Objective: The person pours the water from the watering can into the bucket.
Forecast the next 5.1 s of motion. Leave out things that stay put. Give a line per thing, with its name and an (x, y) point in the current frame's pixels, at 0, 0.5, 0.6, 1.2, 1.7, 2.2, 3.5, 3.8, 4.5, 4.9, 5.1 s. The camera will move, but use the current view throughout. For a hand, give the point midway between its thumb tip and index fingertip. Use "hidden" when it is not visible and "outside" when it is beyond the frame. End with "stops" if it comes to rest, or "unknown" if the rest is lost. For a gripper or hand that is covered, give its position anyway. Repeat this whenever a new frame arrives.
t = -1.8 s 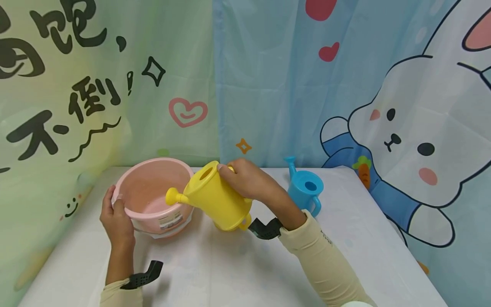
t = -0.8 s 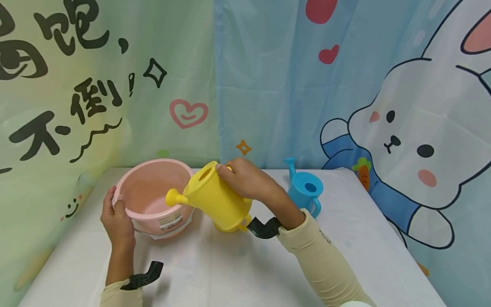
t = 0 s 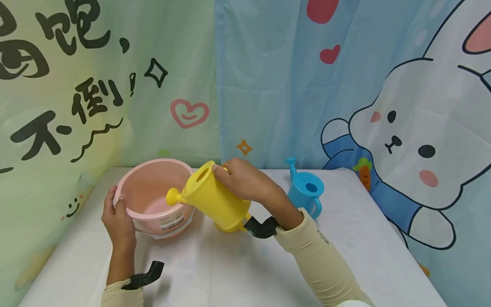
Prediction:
yellow watering can: (216, 196) (216, 195) (216, 194) (216, 194) (215, 192) (214, 191) (213, 190) (212, 189) stops
right hand: (226, 177) (225, 175) (225, 175) (224, 174) (221, 173) (222, 171) (220, 170) (220, 169) (220, 164) stops

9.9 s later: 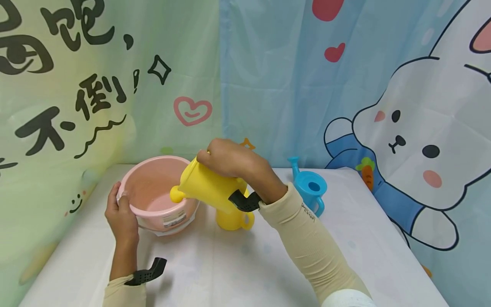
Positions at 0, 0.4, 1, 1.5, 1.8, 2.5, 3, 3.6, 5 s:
yellow watering can: (209, 185) (210, 185) (212, 186) (215, 187) (216, 188) (221, 191) (222, 194) (220, 196) (276, 173)
right hand: (218, 159) (218, 159) (219, 162) (223, 166) (224, 167) (235, 170) (241, 173) (243, 178) (304, 177)

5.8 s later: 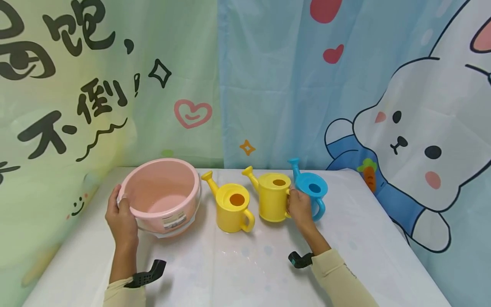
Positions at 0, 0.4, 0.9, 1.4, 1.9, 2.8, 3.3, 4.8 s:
blue watering can: (312, 189) (312, 189) (312, 189) (312, 189) (312, 189) (309, 194) (309, 193) (325, 193)
right hand: (295, 193) (298, 196) (297, 204) (302, 203) (338, 198) (324, 202) (326, 199) (351, 191)

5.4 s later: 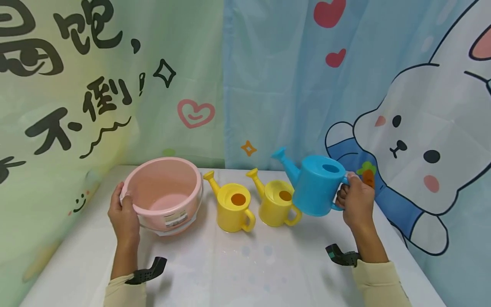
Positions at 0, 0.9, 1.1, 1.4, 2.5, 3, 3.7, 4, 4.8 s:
blue watering can: (318, 186) (283, 183) (274, 184) (262, 186) (237, 187) (235, 187) (231, 184) stops
right hand: (348, 180) (315, 170) (305, 171) (292, 171) (261, 174) (256, 171) (247, 166) (243, 164) (242, 160)

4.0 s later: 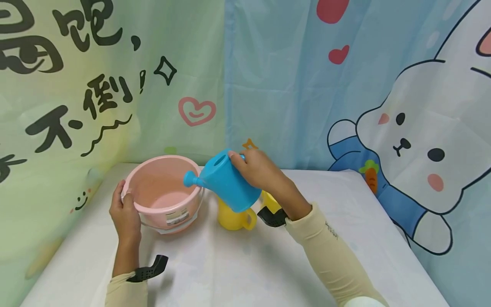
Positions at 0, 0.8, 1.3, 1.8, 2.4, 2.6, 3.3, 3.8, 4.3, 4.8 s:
right hand: (244, 162) (243, 159) (242, 159) (242, 158) (241, 158) (240, 156) stops

